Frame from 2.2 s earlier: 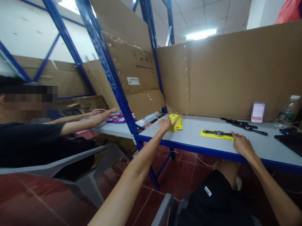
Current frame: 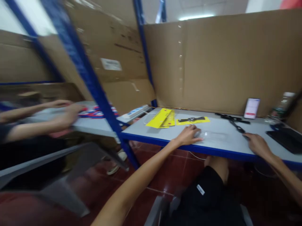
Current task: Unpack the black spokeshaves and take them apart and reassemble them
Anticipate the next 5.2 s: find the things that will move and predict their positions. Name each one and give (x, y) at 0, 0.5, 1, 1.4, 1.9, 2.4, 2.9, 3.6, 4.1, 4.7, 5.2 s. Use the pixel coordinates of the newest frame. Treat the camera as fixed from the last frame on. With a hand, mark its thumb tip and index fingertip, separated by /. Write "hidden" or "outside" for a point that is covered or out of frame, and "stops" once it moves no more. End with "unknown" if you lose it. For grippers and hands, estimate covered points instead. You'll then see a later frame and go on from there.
black spokeshave: (239, 129) (239, 134) (219, 132) (222, 132) (221, 134) (220, 135) (218, 135) (215, 133) (213, 130) (212, 131) (216, 131)
clear plastic blister cover: (211, 135) (209, 135) (214, 137) (220, 134) (220, 135) (219, 137) (218, 137) (215, 134) (213, 131) (212, 132) (216, 133)
yellow backing card with white back: (159, 117) (159, 117) (159, 117) (159, 117) (159, 117) (159, 117) (159, 117) (159, 117) (159, 117) (160, 117) (204, 130)
left hand: (203, 141)/(202, 132) (202, 138)/(200, 132) (204, 137)/(205, 126) (216, 133)/(216, 129) (212, 139)/(214, 133) (210, 142)/(209, 134) (211, 141)/(210, 136) (206, 133)/(207, 132) (204, 135)/(202, 127) (164, 122)/(153, 114) (187, 138)/(188, 134)
right hand: (252, 141)/(243, 135) (250, 139)/(248, 137) (228, 133)/(228, 131) (234, 130)/(235, 128) (233, 140)/(228, 133) (237, 122)/(239, 119) (226, 138)/(224, 134) (226, 135)/(223, 134) (223, 136)/(221, 131) (224, 135)/(222, 130) (231, 130)/(234, 114)

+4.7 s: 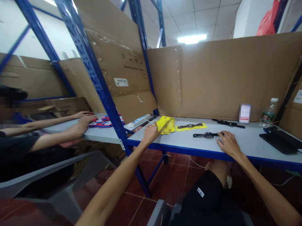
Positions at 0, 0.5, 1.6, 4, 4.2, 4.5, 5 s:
yellow backing card with white back: (161, 124) (197, 133) (253, 138) (278, 204) (295, 207) (267, 187) (260, 144)
left hand: (164, 128)/(154, 122) (183, 141)/(185, 137) (197, 137)/(200, 127) (220, 161)/(213, 172) (222, 163)/(215, 168) (220, 161)/(217, 165) (200, 135)/(197, 124)
right hand: (219, 138)/(217, 133) (222, 133)/(224, 118) (273, 141)/(276, 139) unknown

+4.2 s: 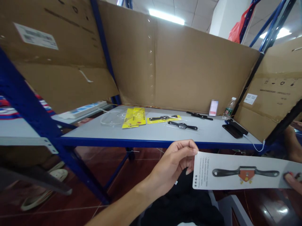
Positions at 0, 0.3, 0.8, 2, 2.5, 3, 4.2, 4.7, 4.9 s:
yellow backing card with white back: (245, 173) (227, 164) (222, 133) (219, 131) (218, 131) (218, 130) (217, 129) (211, 130) (210, 130)
left hand: (201, 150)/(194, 156) (195, 149)/(192, 153) (175, 127)/(172, 116) (179, 129)/(180, 117) (179, 129)/(180, 117) (179, 129)/(179, 117) (179, 128)/(179, 117) (193, 132)/(195, 124) (194, 130)/(196, 123)
right hand: (277, 173)/(285, 173) (253, 161)/(252, 155) (237, 137)/(239, 136) (232, 132)/(234, 133) (230, 132)/(232, 132) (229, 131)/(231, 131) (227, 130)/(231, 131) (223, 129)/(223, 130) (223, 129)/(223, 130)

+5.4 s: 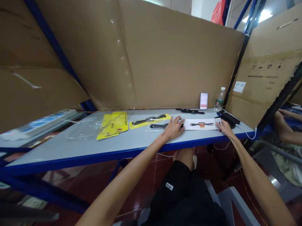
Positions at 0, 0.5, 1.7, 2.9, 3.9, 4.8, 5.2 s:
black spokeshave in yellow blister pack: (150, 120) (150, 120) (150, 120) (150, 120) (153, 119) (163, 115) (161, 111)
black spokeshave: (167, 126) (167, 127) (172, 127) hidden (176, 127) (164, 122) (160, 117)
clear plastic blister cover: (166, 127) (166, 128) (172, 128) hidden (176, 128) (164, 122) (160, 117)
yellow backing card with white back: (202, 125) (203, 124) (200, 124) (178, 124) (175, 129) (166, 123) (162, 118)
left hand: (184, 127)/(185, 120) (182, 127)/(186, 120) (158, 118)/(157, 118) unknown
right hand: (215, 122)/(216, 123) (215, 122)/(216, 124) (212, 121)/(213, 119) (196, 119)/(195, 120) (189, 128)/(187, 126) (174, 127)/(177, 121) (173, 129)/(176, 122)

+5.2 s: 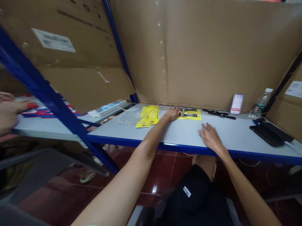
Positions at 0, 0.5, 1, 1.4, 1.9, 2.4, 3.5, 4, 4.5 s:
black spokeshave: (222, 115) (222, 115) (221, 114) (221, 117) (203, 127) (199, 124) stops
clear plastic blister cover: hidden hidden (156, 114) (188, 124) (203, 124) (201, 126) (199, 128) stops
left hand: (181, 115)/(181, 111) (160, 112)/(157, 108) (154, 114)/(148, 106) (180, 125)/(181, 115) (193, 127)/(197, 116) (197, 130)/(200, 121) (183, 109)/(187, 111) (184, 110)/(188, 113) (188, 124)/(191, 120)
right hand: (198, 131)/(202, 124) (200, 129)/(204, 123) (217, 119)/(220, 117) (225, 120)/(226, 119) (217, 129)/(217, 129) (218, 112)/(218, 114) unknown

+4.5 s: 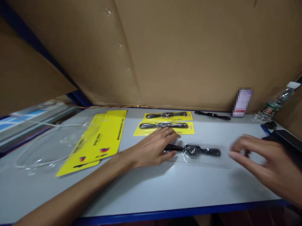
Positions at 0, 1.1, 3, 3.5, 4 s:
yellow backing card with white back: (107, 134) (107, 134) (107, 134) (112, 132) (112, 125)
left hand: (175, 150)/(180, 140) (176, 148)/(175, 151) unknown
right hand: (225, 156)/(223, 151) (214, 145)/(208, 150) (84, 172)/(45, 158) (107, 153)/(111, 147) (115, 138)/(116, 142)

